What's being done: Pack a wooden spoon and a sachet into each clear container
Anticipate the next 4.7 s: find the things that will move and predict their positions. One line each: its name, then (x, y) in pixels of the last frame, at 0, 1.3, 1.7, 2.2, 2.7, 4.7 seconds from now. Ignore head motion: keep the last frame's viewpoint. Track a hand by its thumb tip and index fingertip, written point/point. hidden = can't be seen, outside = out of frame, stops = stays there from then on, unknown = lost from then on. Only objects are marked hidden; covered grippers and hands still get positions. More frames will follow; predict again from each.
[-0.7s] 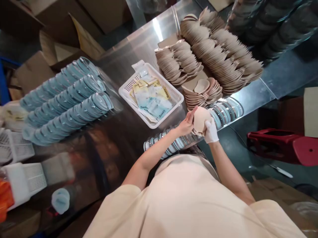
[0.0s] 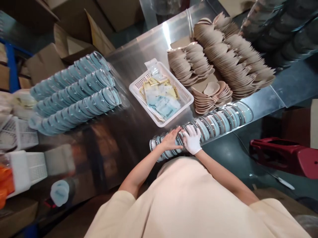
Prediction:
tan wooden spoon piece: hidden (200, 125) (199, 127) (197, 143) (195, 159) hidden
right hand: (184, 139)/(180, 133) (200, 137)/(203, 134) (202, 128)/(201, 119) (176, 148)/(176, 138) (196, 159)/(199, 149) (188, 119)/(189, 114)

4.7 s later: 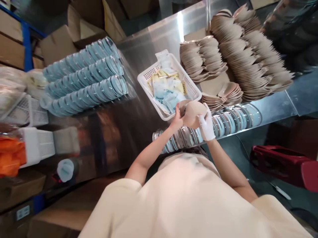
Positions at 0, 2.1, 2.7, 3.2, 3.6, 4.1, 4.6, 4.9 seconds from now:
tan wooden spoon piece: hidden hidden (217, 95) (219, 104) (207, 125) (215, 128) (198, 160) (183, 172)
white and blue sachet: hidden hidden hidden (171, 101) (171, 99) (205, 114) (195, 171) hidden
left hand: (189, 111)/(186, 104) (165, 145)/(166, 142) (170, 145)/(174, 131) (178, 104)/(172, 102) (171, 102)/(169, 102) (203, 120)/(196, 108) (185, 163)/(189, 142) (155, 147)/(163, 136)
right hand: (195, 115)/(196, 110) (169, 149)/(167, 142) (207, 99)/(207, 99) (221, 113)/(221, 111) (215, 138)/(213, 139) (219, 133)/(217, 129) (200, 153)/(198, 146) (183, 174)/(185, 158)

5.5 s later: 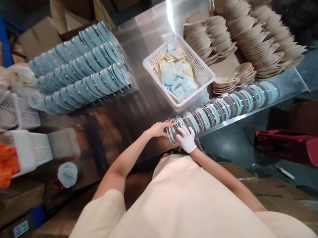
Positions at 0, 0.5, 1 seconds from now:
row of clear round containers: (222, 110) (222, 110) (219, 116)
left hand: (170, 138)/(176, 123) (176, 138)/(174, 122) (227, 115)/(226, 101)
right hand: (175, 136)/(174, 135) (216, 142)/(213, 139) (262, 110)/(258, 107)

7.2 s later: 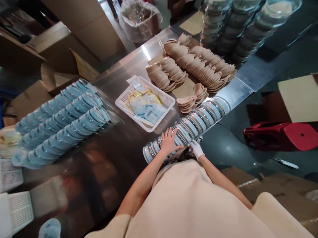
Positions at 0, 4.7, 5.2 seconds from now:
left hand: (182, 145)/(175, 129) (159, 168)/(155, 151) (160, 166)/(146, 150)
right hand: (192, 140)/(191, 142) (168, 158)/(167, 159) (161, 163)/(163, 168)

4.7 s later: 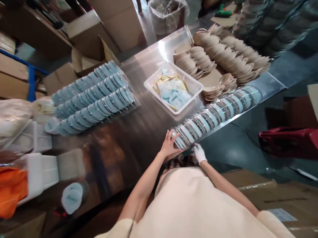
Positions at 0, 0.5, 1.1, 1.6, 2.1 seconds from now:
left hand: (181, 152)/(178, 134) (182, 149)/(171, 131) (181, 144)/(178, 134) (175, 136)/(174, 137) (214, 122)/(206, 111)
right hand: (191, 142)/(189, 144) (182, 147)/(183, 153) (196, 130)/(193, 130) (195, 140)/(189, 135) (215, 115)/(209, 113)

